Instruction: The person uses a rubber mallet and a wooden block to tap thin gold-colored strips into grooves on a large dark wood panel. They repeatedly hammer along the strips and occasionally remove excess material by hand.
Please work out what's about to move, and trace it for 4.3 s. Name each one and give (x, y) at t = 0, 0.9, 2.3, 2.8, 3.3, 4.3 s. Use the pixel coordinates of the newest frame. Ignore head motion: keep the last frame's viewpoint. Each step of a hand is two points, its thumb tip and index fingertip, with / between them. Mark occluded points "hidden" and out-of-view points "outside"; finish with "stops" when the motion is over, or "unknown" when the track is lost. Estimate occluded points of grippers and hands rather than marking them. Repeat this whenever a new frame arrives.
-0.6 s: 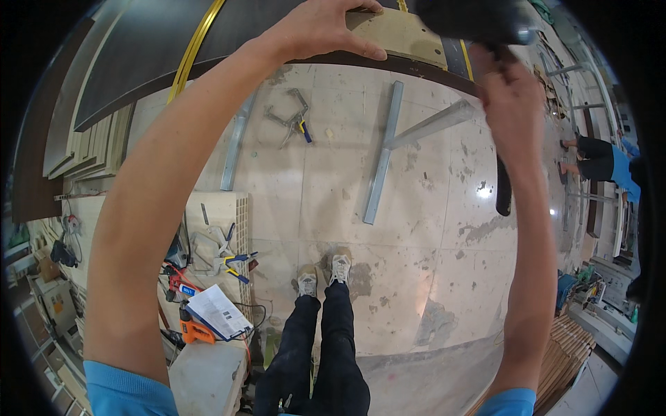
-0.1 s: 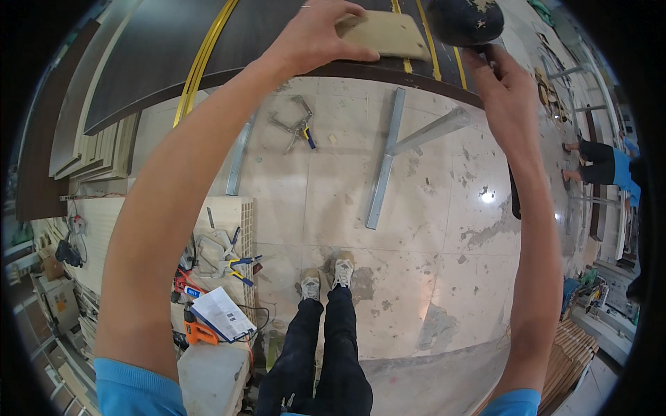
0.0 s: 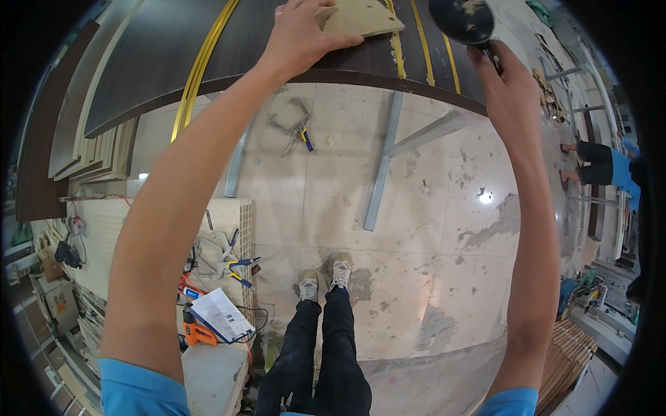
light wooden block: (361, 18) (334, 9) outside (329, 2) outside outside
black rubber mallet: (473, 40) (475, 53) stops
left hand: (355, 43)/(332, 6) (357, 40)/(315, 10) (341, 40)/(320, 13) (335, 56)/(319, 32) (365, 135)/(369, 139) (367, 112)/(376, 119)
right hand: (472, 51)/(478, 45) (483, 75)/(493, 62) (451, 123)/(446, 125) (425, 132)/(420, 133) (400, 93)/(398, 98) (429, 112)/(424, 115)

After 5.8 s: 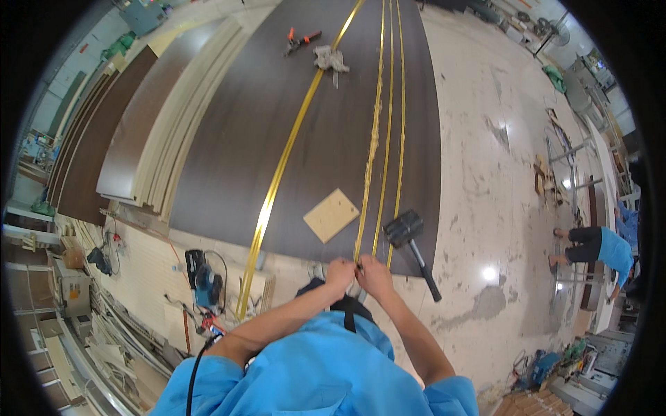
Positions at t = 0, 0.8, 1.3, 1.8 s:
thin gold protective film strip: (373, 146) (372, 152) (385, 173) hidden
left hand: (352, 266)/(353, 268) (357, 256)/(358, 263) (338, 208)/(339, 214) (93, 110)/(109, 114)
right hand: (355, 270)/(362, 264) (361, 256)/(362, 266) (410, 175)/(419, 191) unknown

